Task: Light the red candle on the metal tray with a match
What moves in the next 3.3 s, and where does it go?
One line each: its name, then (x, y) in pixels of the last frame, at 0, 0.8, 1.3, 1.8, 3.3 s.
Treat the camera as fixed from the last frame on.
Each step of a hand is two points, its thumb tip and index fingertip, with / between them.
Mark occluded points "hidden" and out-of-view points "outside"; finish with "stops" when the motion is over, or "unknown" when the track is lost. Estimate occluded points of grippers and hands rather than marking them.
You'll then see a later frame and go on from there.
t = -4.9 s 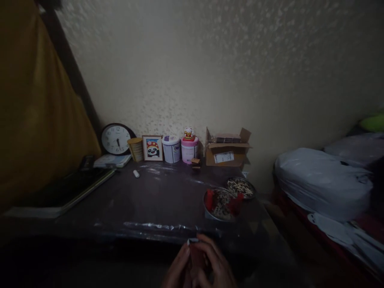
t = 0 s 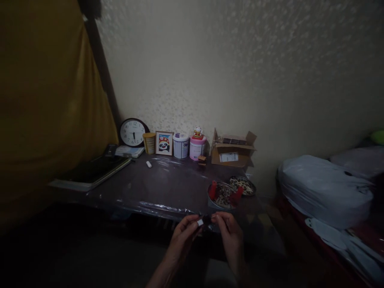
small brown matchbox: (202, 222) (200, 221) (197, 219) (190, 216) (193, 215)
wooden matchstick: (209, 219) (208, 217) (215, 208) (226, 204) (221, 184)
left hand: (197, 223)/(198, 218) (196, 219)/(196, 219) (193, 219)/(194, 218) (188, 215)/(190, 214) (189, 213)/(192, 216)
right hand: (218, 216)/(216, 217) (216, 223)/(213, 221) (223, 212)/(220, 212) (232, 208)/(228, 209) (225, 187)/(226, 188)

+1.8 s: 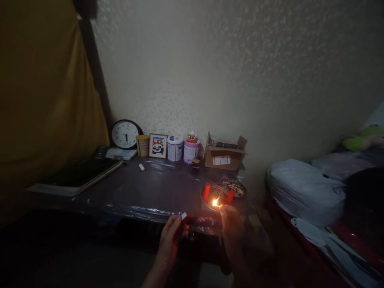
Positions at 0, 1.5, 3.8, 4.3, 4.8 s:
wooden matchstick: (218, 206) (214, 186) (265, 186) (241, 192) (234, 181)
right hand: (224, 209)/(221, 210) (218, 189)/(218, 190) (264, 188)/(258, 193) (244, 192)/(244, 194) (236, 178)/(237, 181)

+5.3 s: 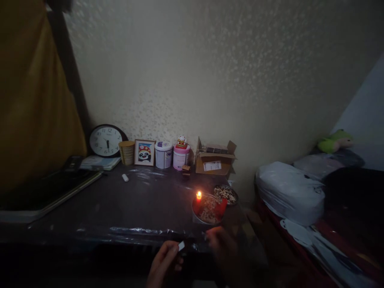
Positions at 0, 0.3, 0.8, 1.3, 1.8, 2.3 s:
small brown matchbox: (182, 248) (187, 256) (188, 258) (188, 258) (188, 257) (186, 255)
left hand: (178, 246)/(179, 251) (184, 256)/(182, 257) stops

